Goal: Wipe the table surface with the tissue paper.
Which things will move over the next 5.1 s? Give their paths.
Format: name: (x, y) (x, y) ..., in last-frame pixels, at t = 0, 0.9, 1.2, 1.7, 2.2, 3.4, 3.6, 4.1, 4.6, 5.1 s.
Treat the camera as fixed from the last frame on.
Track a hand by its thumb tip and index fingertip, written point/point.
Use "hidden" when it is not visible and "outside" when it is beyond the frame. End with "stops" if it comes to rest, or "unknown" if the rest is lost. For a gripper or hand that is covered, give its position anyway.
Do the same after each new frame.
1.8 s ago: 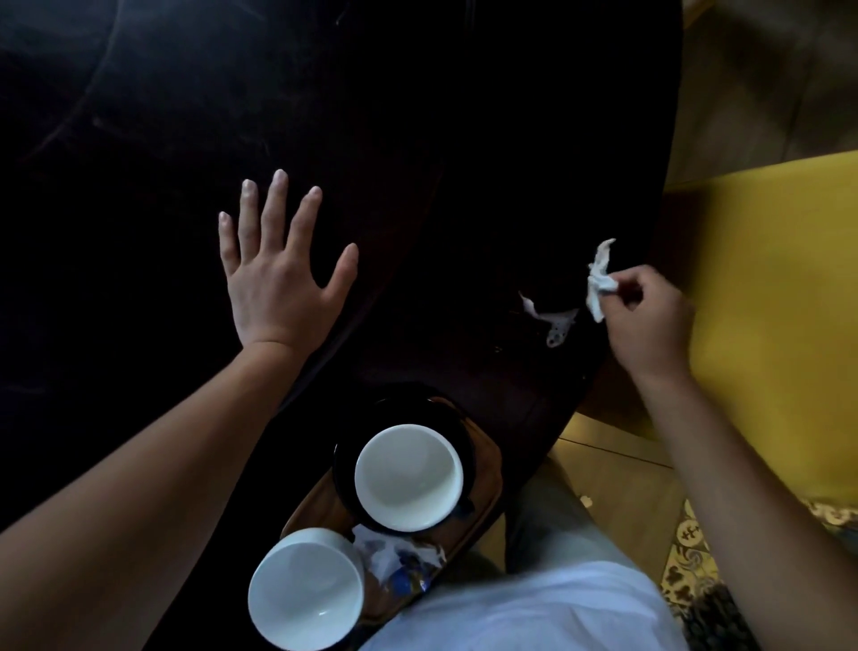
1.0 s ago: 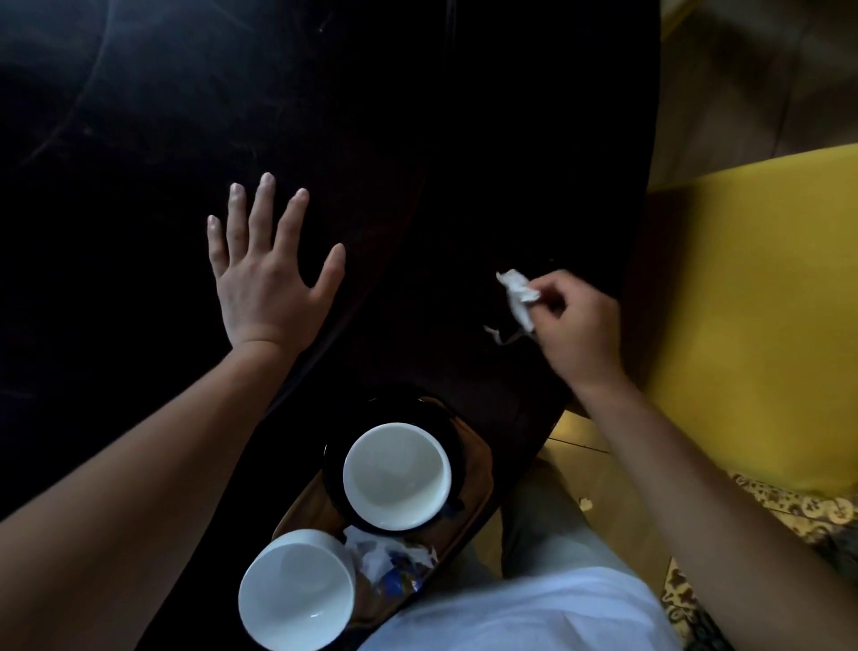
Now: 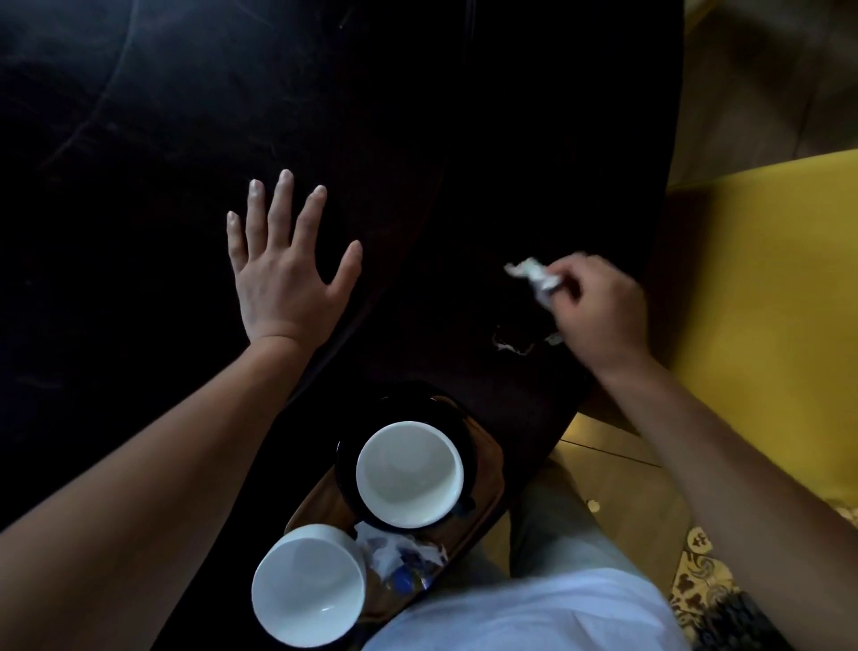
crumpled white tissue: (536, 278) (532, 340) (609, 262) (601, 256) (616, 324) (538, 398) (531, 419) (495, 373) (529, 274) (492, 354)
right hand: (556, 285)/(549, 275) (547, 356)/(540, 347) (623, 270)/(621, 261) (615, 259)/(612, 250) (630, 335)/(625, 321) (551, 420)/(543, 408) (551, 445)/(537, 432) (517, 391)/(507, 381) (548, 272)/(544, 265) (518, 370)/(504, 361)

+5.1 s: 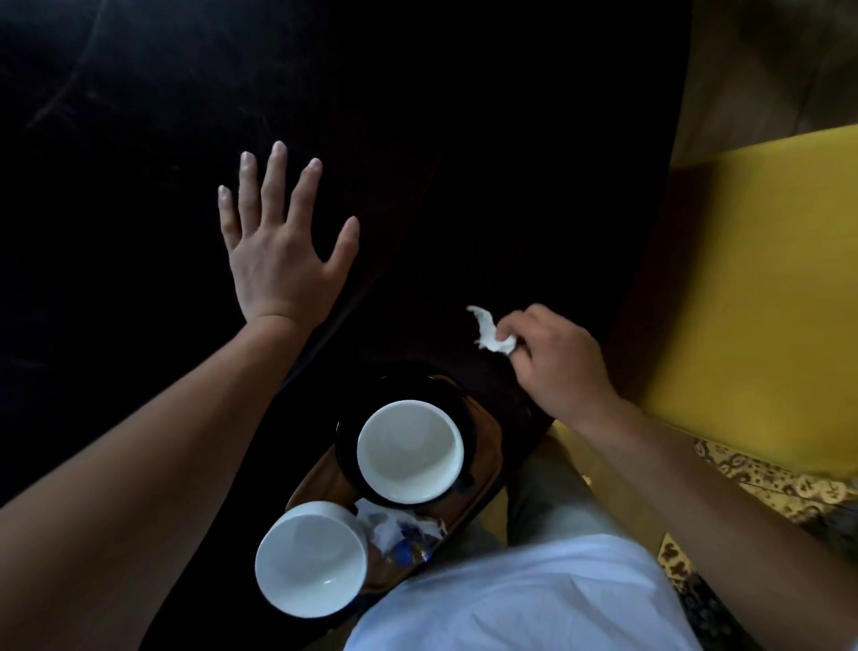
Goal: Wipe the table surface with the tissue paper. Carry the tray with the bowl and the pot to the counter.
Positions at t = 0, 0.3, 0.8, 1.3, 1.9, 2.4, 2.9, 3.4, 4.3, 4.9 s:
crumpled white tissue: (491, 333) (486, 353) (487, 304) (539, 389) (520, 294) (516, 380) (538, 434) (458, 318) (363, 561) (399, 548)
left hand: (347, 217)/(304, 161) (347, 217)/(304, 161) (348, 215)/(306, 160) (349, 216)/(308, 159) (349, 216)/(306, 160) (348, 217)/(305, 161) (350, 216)/(306, 159) (327, 202)/(294, 156) (244, 578)/(190, 571) (243, 576)/(187, 573)
right hand: (517, 349)/(504, 340) (512, 366)/(500, 354) (502, 309)/(496, 298) (560, 404)/(552, 393) (539, 298)/(535, 287) (534, 397)/(526, 386) (554, 438)/(547, 432) (466, 319)/(463, 315) (371, 570)/(368, 578) (404, 561)/(405, 551)

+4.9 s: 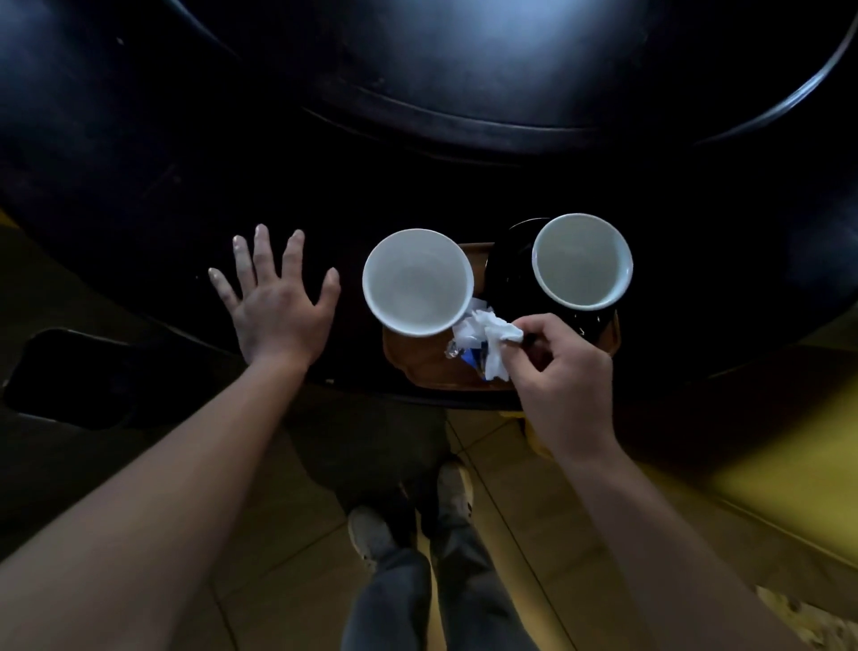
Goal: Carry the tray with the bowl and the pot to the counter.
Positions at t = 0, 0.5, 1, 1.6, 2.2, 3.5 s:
crumpled white tissue: (493, 337) (476, 335) (480, 333) (480, 333) (478, 333) (466, 326)
white bowl: (417, 282) (417, 282) (417, 282) (417, 282) (417, 283) (409, 263)
crumpled blue and white wrappers: (468, 348) (468, 348) (468, 348) (468, 348) (479, 363) (464, 358)
left hand: (327, 271)/(290, 233) (326, 270)/(289, 233) (328, 272)/(291, 237) (358, 298)/(339, 258) (400, 346)/(370, 285) (402, 339)/(393, 286)
right hand: (504, 335)/(509, 331) (489, 338)/(488, 326) (651, 304)/(652, 277) (612, 334)/(620, 275) (606, 345)/(612, 289) (588, 367)/(603, 291)

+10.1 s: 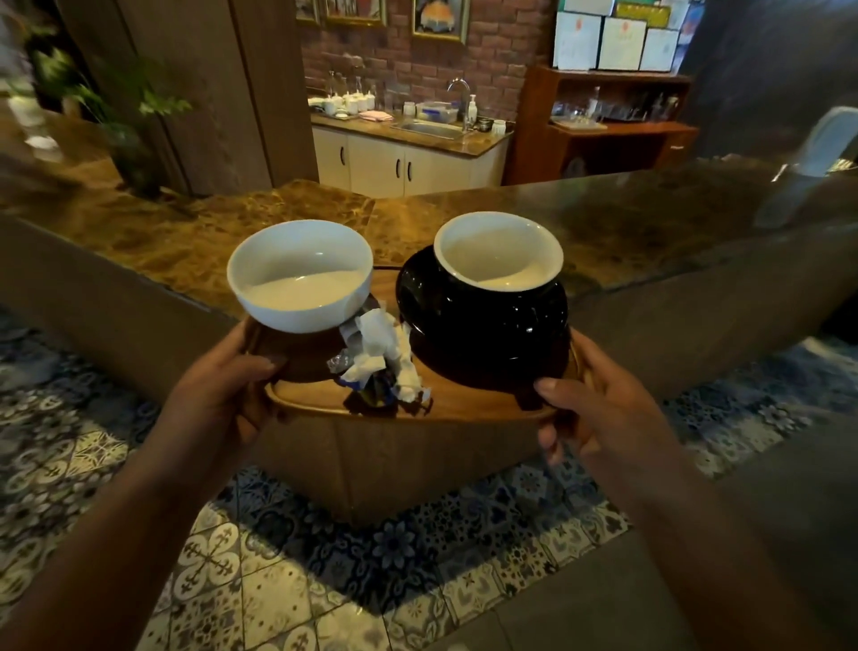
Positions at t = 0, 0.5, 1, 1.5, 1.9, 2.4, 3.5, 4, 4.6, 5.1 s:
crumpled white tissue: (381, 349) (401, 249) (360, 202) (346, 194) (348, 208) (348, 233) (350, 246) stops
wooden tray: (413, 352) (427, 245) (373, 198) (356, 189) (360, 202) (358, 227) (360, 241) stops
white bowl: (300, 275) (343, 213) (322, 171) (317, 169) (321, 185) (322, 211) (327, 225) stops
black pot with white interior and saucer: (491, 285) (467, 204) (412, 174) (392, 170) (388, 185) (385, 211) (388, 226) stops
crumpled blue and white wrappers: (377, 381) (402, 269) (357, 217) (344, 207) (347, 220) (347, 244) (349, 258) stops
left hand: (277, 366)/(305, 312) (344, 267)/(346, 235) (312, 209)/(315, 191) (309, 201)/(310, 188) (315, 217)/(318, 206) (318, 234)/(315, 227) (316, 253)/(322, 240) (316, 250)/(322, 238) (315, 255)/(320, 248) (312, 251)/(316, 241)
right hand: (538, 386)/(547, 315) (504, 258)/(506, 220) (430, 214)/(435, 190) (401, 203)/(407, 182) (398, 212)/(405, 195) (396, 244)/(403, 227) (398, 253)/(407, 241) (399, 256)/(411, 245) (397, 260)/(418, 247) (404, 255)/(414, 250)

